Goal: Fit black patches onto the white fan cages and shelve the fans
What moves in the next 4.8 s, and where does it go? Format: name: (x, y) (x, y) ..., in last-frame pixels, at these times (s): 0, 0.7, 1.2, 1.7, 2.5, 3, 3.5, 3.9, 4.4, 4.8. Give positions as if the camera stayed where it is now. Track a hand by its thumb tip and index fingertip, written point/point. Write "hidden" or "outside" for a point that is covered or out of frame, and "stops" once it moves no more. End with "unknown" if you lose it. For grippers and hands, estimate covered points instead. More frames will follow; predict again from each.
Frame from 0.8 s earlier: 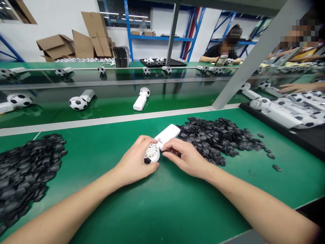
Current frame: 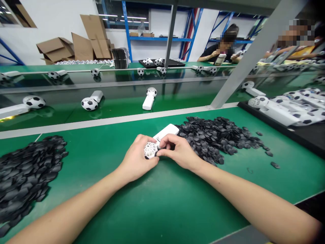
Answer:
white soccer-ball handheld fan: (159, 140) (151, 136) (150, 136) (148, 136) (152, 140) (154, 144) stops
left hand: (156, 157)/(157, 144) (127, 119)/(141, 128) (135, 127)/(136, 127) (138, 130)/(133, 128) (161, 160)/(158, 137) (157, 165)/(162, 140) (159, 166)/(161, 143) (159, 165)/(161, 144) stops
right hand: (157, 153)/(162, 149) (166, 144)/(168, 128) (162, 156)/(163, 134) (165, 152)/(162, 134) (160, 171)/(155, 142) (163, 166)/(153, 150) (160, 166)/(152, 150) (159, 165)/(153, 151) (159, 163)/(153, 151) (157, 165)/(152, 151)

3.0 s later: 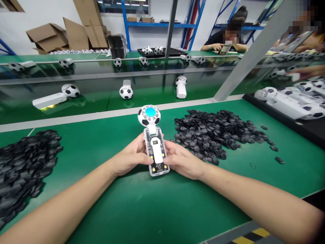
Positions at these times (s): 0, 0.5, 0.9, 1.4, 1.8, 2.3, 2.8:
white soccer-ball handheld fan: (153, 139) (153, 140) (152, 141) (153, 140) (153, 141) (145, 127) (130, 91)
left hand: (155, 161)/(161, 135) (158, 162)/(160, 138) (157, 161)/(160, 138) (159, 159)/(160, 140) (158, 159)/(159, 140) (135, 126)/(147, 124) (144, 133)/(149, 125)
right hand: (162, 162)/(151, 145) (158, 163)/(150, 145) (158, 162)/(151, 146) (157, 159)/(152, 146) (155, 161)/(151, 146) (147, 128)/(142, 133) (131, 97)/(133, 96)

